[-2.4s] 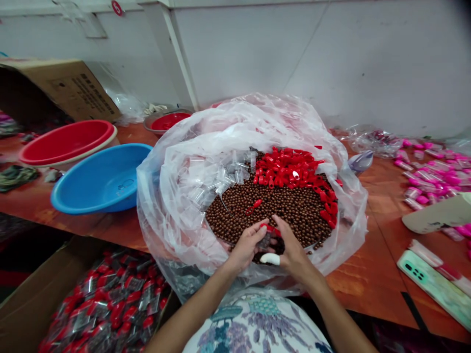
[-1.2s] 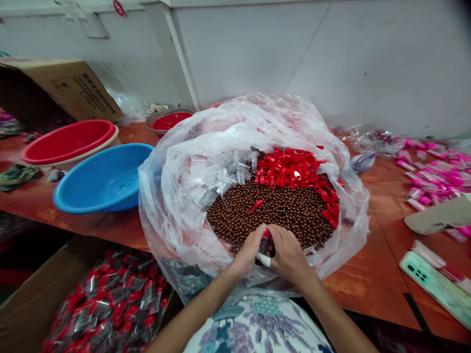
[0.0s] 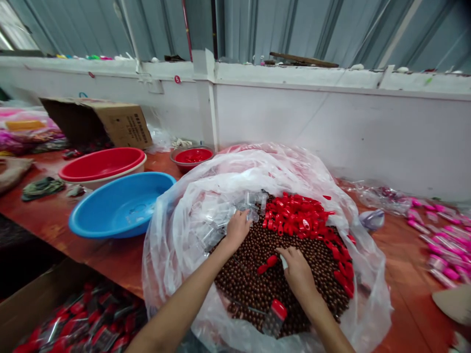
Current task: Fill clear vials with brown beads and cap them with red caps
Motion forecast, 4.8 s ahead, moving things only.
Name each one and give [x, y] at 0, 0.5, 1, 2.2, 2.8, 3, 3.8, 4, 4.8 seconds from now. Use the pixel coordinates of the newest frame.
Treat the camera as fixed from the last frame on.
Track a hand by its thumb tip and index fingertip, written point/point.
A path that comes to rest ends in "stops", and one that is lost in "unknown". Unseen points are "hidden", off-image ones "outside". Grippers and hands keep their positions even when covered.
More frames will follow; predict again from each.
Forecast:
clear vial: [246, 215] [252, 241] [277, 253] [277, 271] [276, 279] [275, 284] [273, 291] [268, 288] [268, 297]
red cap: [272, 261] [277, 251] [318, 266] [288, 263] [283, 273] [284, 279] [278, 279] [273, 276] [274, 282]
left hand: [250, 221]/[250, 213] [255, 246]/[255, 235] [281, 257]/[278, 250] [281, 280]/[282, 262] [279, 289]/[279, 270] [277, 294]/[279, 276] [271, 267]/[281, 288] [266, 264]/[277, 286] [268, 269]/[280, 291]
right hand: [285, 259]/[274, 251] [277, 266]/[271, 257] [314, 282]/[320, 261] [293, 272]/[284, 256] [298, 290]/[281, 269] [305, 296]/[282, 275] [278, 308]/[277, 272] [292, 284]/[289, 273] [295, 274]/[290, 264]

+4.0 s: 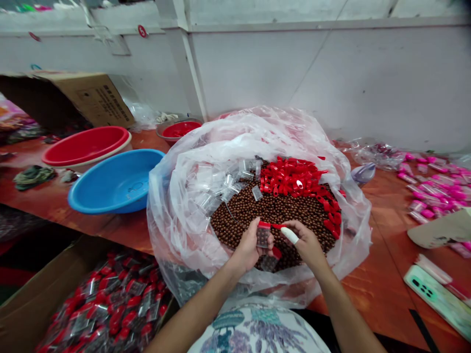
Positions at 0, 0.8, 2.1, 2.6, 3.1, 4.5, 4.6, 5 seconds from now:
clear vial: [263, 238] [263, 244] [266, 244] [263, 246] [257, 257] stops
clear vial: [257, 193] [257, 193] [257, 193] [257, 193] [254, 190] [276, 207] [277, 205] [280, 206]
red cap: [264, 226] [266, 231] [268, 230] [265, 235] [261, 247] stops
left hand: [259, 218]/[269, 234] [261, 221]/[272, 237] [258, 218]/[273, 241] [263, 227]/[271, 240] [249, 197]/[261, 189] [278, 212]/[278, 210] [279, 210]/[280, 207] [282, 211]/[280, 203]
right hand: [283, 231]/[280, 224] [285, 224]/[281, 217] [265, 251]/[272, 223] [265, 254]/[266, 230] [278, 239]/[270, 223] [298, 231]/[302, 218] [297, 230]/[300, 219] [303, 230]/[302, 220]

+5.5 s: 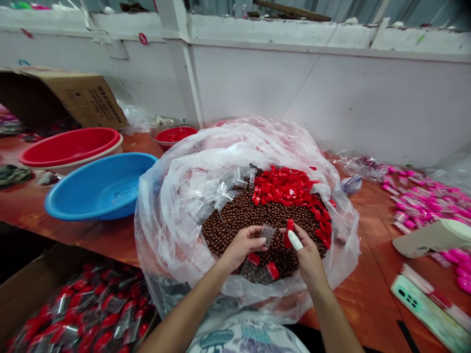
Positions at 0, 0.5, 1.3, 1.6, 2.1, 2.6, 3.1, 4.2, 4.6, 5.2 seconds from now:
clear vial: [267, 235] [264, 232] [275, 237] [272, 240] [274, 239] [272, 243] [271, 244] [261, 253] [262, 256] [260, 257]
red cap: [290, 227] [300, 236] [290, 232] [280, 232] [287, 231] [278, 233] [278, 234] [266, 240] [266, 241] [264, 244]
left hand: [266, 240]/[268, 230] [264, 235]/[267, 230] [274, 242]/[276, 233] [274, 244]/[277, 235] [272, 243]/[275, 235] [271, 248]/[275, 238] [270, 248]/[274, 237] [261, 234]/[273, 234] [259, 230]/[273, 249] [254, 226]/[264, 230]
right hand: [290, 233]/[288, 221] [296, 241]/[302, 227] [295, 239]/[295, 226] [284, 240]/[281, 227] [292, 236]/[287, 228] [285, 244]/[278, 230] [285, 247]/[278, 232] [281, 249]/[279, 241] [265, 264]/[269, 235] [262, 264]/[265, 238]

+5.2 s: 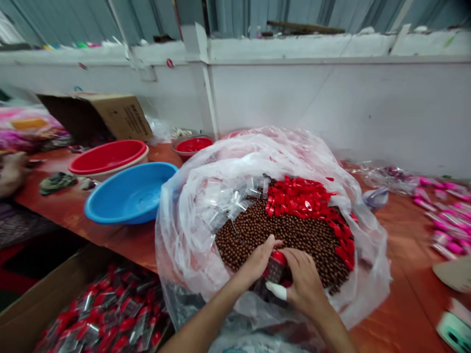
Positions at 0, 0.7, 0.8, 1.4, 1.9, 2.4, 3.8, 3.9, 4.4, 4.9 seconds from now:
clear vial: [274, 271] [280, 281] stops
clear vial: hidden [252, 211] [255, 213] [269, 218] [269, 230] [270, 245] [272, 266] [272, 271] [272, 275] [278, 269]
red cap: [278, 257] [283, 267] stops
red cap: hidden hidden hidden [286, 215] [276, 218] [279, 232] [272, 250] [273, 255] [275, 260] [279, 254]
left hand: [269, 238]/[279, 243] [251, 213]/[254, 208] [255, 215]/[257, 210] [273, 223]/[272, 216] [270, 233]/[272, 225] [268, 246]/[273, 240] [267, 239]/[284, 251] [271, 241]/[287, 256] [277, 251]/[284, 260] [270, 239]/[280, 244]
right hand: [277, 280]/[280, 251] [277, 215]/[270, 206] [275, 212]/[269, 203] [294, 220]/[287, 210] [284, 223]/[279, 215] [284, 236]/[279, 227] [274, 277]/[274, 248] [274, 282]/[274, 252] [274, 285]/[276, 253] [284, 279]/[284, 252]

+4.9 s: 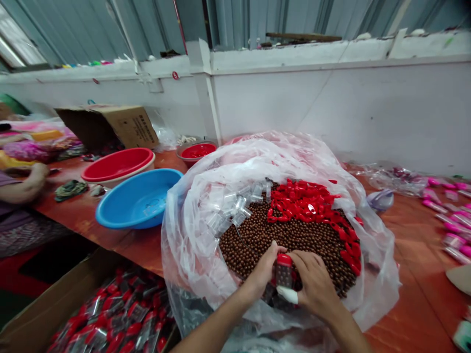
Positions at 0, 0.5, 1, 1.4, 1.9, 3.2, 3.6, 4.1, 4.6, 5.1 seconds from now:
clear vial: [283, 275] [308, 286] stops
clear vial: hidden hidden [247, 212] [252, 213] [261, 217] [287, 246] [285, 250] [284, 254] [277, 262] [280, 271]
red cap: [284, 259] [304, 270] stops
red cap: hidden hidden hidden hidden [276, 216] [293, 237] [290, 243] [288, 245] [282, 250] [285, 255]
left hand: [274, 243]/[285, 248] [245, 226]/[247, 222] [250, 212]/[254, 215] [255, 216]/[258, 214] [264, 225]/[270, 216] [288, 249]/[287, 239] [286, 255]/[287, 243] [284, 253]/[286, 245] [276, 243]/[285, 242] [277, 244]/[293, 264]
right hand: [289, 284]/[289, 257] [293, 246]/[284, 235] [296, 232]/[284, 224] [303, 238]/[292, 230] [288, 227]/[278, 215] [302, 244]/[295, 232] [287, 264]/[290, 240] [283, 267]/[286, 244] [294, 267]/[295, 251] [280, 280]/[285, 247]

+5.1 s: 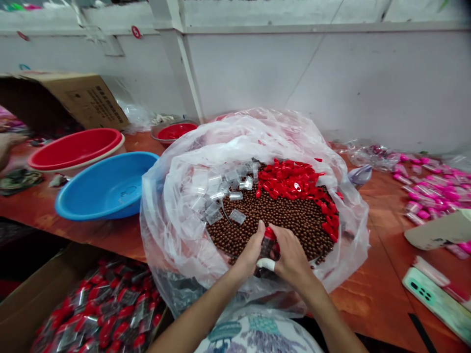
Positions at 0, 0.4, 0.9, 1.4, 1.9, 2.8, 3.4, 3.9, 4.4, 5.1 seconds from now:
clear vial: [266, 248] [264, 248] [271, 262] [271, 262] [271, 262] [271, 262] [271, 262] [271, 262] hidden hidden
clear vial: [237, 216] [237, 216] [235, 215] [245, 223] [267, 215] [264, 226] [266, 229] [267, 236] [268, 242] [265, 247]
red cap: [269, 233] [265, 235] [272, 248] [272, 248] [272, 248] [272, 248] [272, 248] [272, 248] hidden hidden
red cap: hidden hidden hidden [274, 194] [302, 218] [286, 223] [285, 222] [272, 228] [272, 232] [269, 236]
left hand: [262, 223]/[278, 240] [263, 229]/[271, 237] [241, 215]/[234, 208] [247, 225]/[248, 218] [269, 220]/[270, 216] [264, 231]/[265, 219] [266, 236]/[267, 223] [269, 240]/[270, 229] [267, 222]/[273, 231] [261, 223]/[274, 226]
right hand: [266, 256]/[270, 226] [266, 252]/[264, 229] [273, 241]/[265, 224] [273, 202]/[269, 200] [302, 219]/[305, 208] [287, 227]/[292, 220] [286, 229]/[289, 220] [277, 242]/[270, 225] [268, 250]/[269, 228] [273, 248]/[278, 223]

